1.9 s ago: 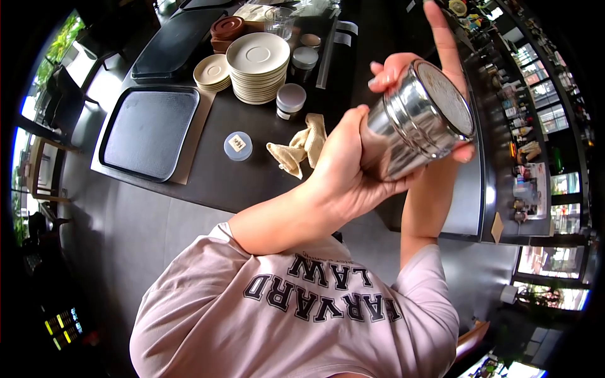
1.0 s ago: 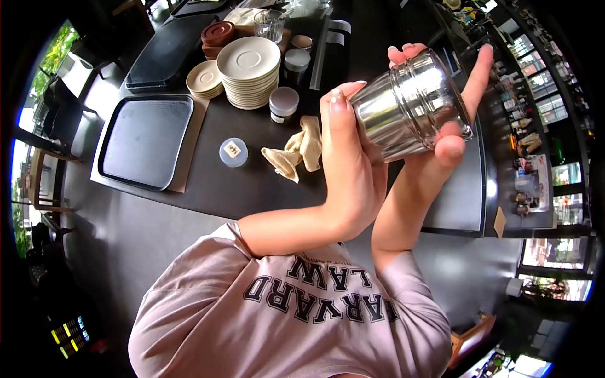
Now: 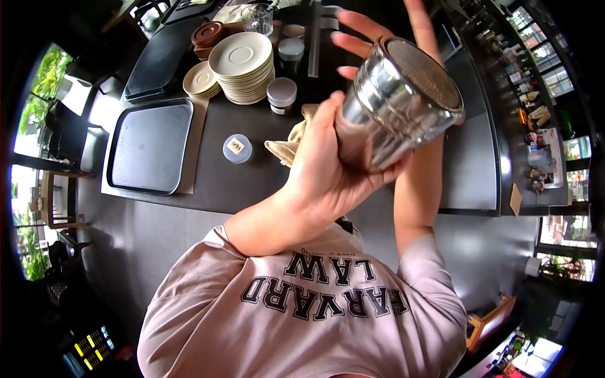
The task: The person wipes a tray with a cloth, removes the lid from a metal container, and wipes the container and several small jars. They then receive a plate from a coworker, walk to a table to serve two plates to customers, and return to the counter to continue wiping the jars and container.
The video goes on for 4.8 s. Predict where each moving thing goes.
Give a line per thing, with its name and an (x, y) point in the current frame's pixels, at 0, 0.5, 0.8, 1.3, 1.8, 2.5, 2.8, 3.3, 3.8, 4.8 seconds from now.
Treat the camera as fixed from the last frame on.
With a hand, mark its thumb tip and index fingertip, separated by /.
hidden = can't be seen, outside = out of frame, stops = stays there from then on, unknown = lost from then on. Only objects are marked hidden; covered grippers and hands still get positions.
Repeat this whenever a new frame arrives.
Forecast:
stainless steel shaker container: (380, 125) (360, 100) (371, 116) (376, 119) (338, 100) (333, 98) (320, 102) (342, 125) (379, 146) (297, 206)
metal mesh shaker lid: (418, 77) (413, 72) (416, 80) (413, 70) (389, 57) (393, 52) (383, 61) (401, 82) (430, 106) (324, 199)
left hand: (340, 93)/(388, 92) (298, 83)/(348, 76) (320, 88)/(376, 79) (329, 89)/(386, 85) (274, 83)/(326, 70) (261, 79)/(323, 59) (256, 93)/(302, 68) (295, 92)/(346, 88) (344, 113)/(391, 119) (293, 217)/(300, 180)
right hand: (475, 122)/outside (423, 142)/(461, 29) (468, 177)/(437, 3) (471, 135)/outside (459, 142)/outside (438, 152)/(435, 1) (369, 122)/outside (456, 194)/outside (435, 106)/outside (326, 222)/(302, 174)

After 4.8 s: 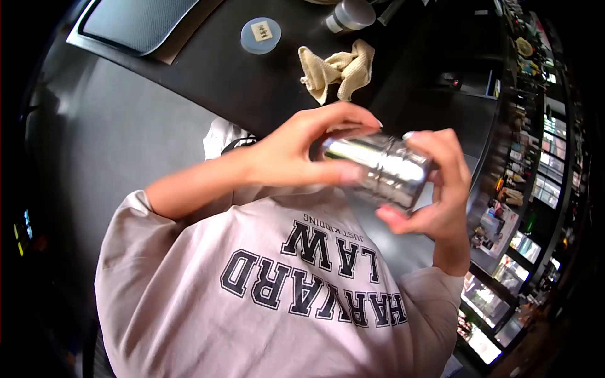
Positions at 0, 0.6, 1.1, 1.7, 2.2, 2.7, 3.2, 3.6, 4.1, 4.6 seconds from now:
stainless steel shaker container: (359, 163) (333, 216) (343, 202) (353, 182) (355, 172) (342, 180) (344, 184) (346, 190) (354, 158) (375, 145)
metal mesh shaker lid: (408, 180) (360, 221) (371, 224) (386, 189) (388, 177) (367, 182) (368, 186) (368, 193) (377, 162) (394, 145)
left hand: (359, 179)/(370, 128) (324, 240)/(357, 192) (328, 229)/(361, 171) (344, 205)/(369, 149) (351, 201)/(375, 136) (336, 203)/(368, 147) (339, 210)/(365, 159) (330, 215)/(363, 174) (350, 173)/(376, 130) (371, 166)/(390, 116)
right hand: (380, 201)/(410, 135) (362, 225)/(341, 236) (371, 227)/(351, 242) (387, 197)/(360, 205) (395, 190)/(373, 173) (378, 193)/(350, 201) (373, 187)/(352, 197) (370, 194)/(352, 208) (355, 200)/(390, 128) (362, 167)/(401, 104)

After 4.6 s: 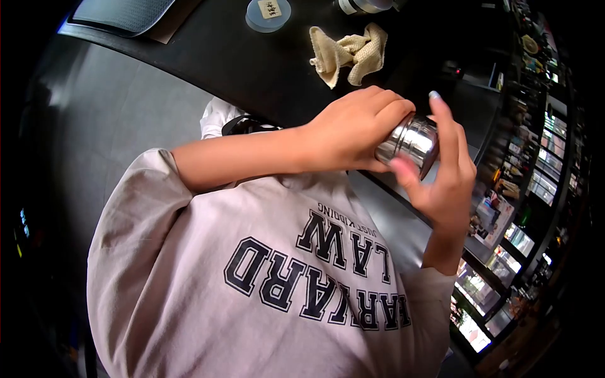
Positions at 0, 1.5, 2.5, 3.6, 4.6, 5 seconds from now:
stainless steel shaker container: (397, 140) (450, 153) (457, 37) outside stops
metal mesh shaker lid: (423, 145) (506, 166) (469, 36) outside stops
translucent plastic lid with label: (268, 13) (268, 13) (268, 13) (339, 9) outside outside
left hand: (389, 160)/(414, 110) (418, 218)/(455, 116) (312, 34)/outside (349, 33)/outside (333, 14)/outside (324, 11)/outside
right hand: (385, 163)/(430, 101) (482, 245)/(498, 78) (442, 29)/(462, 33) (408, 34)/(411, 28) outside outside

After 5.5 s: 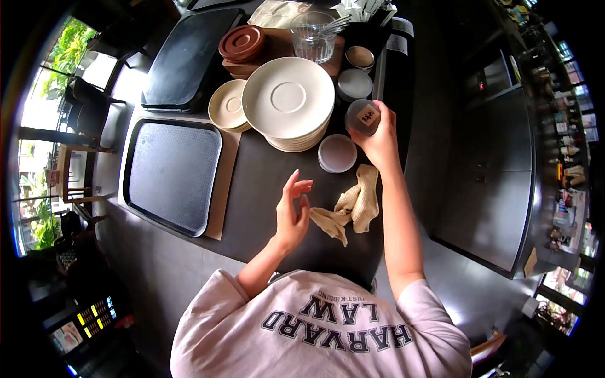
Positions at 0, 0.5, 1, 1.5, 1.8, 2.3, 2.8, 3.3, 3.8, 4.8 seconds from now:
beige cloth: (350, 206) (350, 206) (350, 206) (355, 203) (354, 209) (342, 204) (264, 171) (327, 245) (359, 314) (431, 367)
left hand: (303, 201)/(298, 172) (308, 204)/(305, 173) (323, 214)/(334, 200) (347, 228)/(347, 208) (336, 228)/(333, 212) (309, 259)/(317, 239) (221, 255)/(226, 237) (238, 250)/(247, 241) (245, 255)/(252, 248) outside/(460, 365)
right hand: (352, 130)/(376, 100) (349, 134)/(376, 104) (376, 174)/(389, 156) (369, 198)/(380, 181) (368, 138)/(363, 132) (337, 221)/(345, 196) (251, 179)/(258, 161) (309, 260)/(318, 257) (368, 317)/(368, 305) outside/(446, 368)

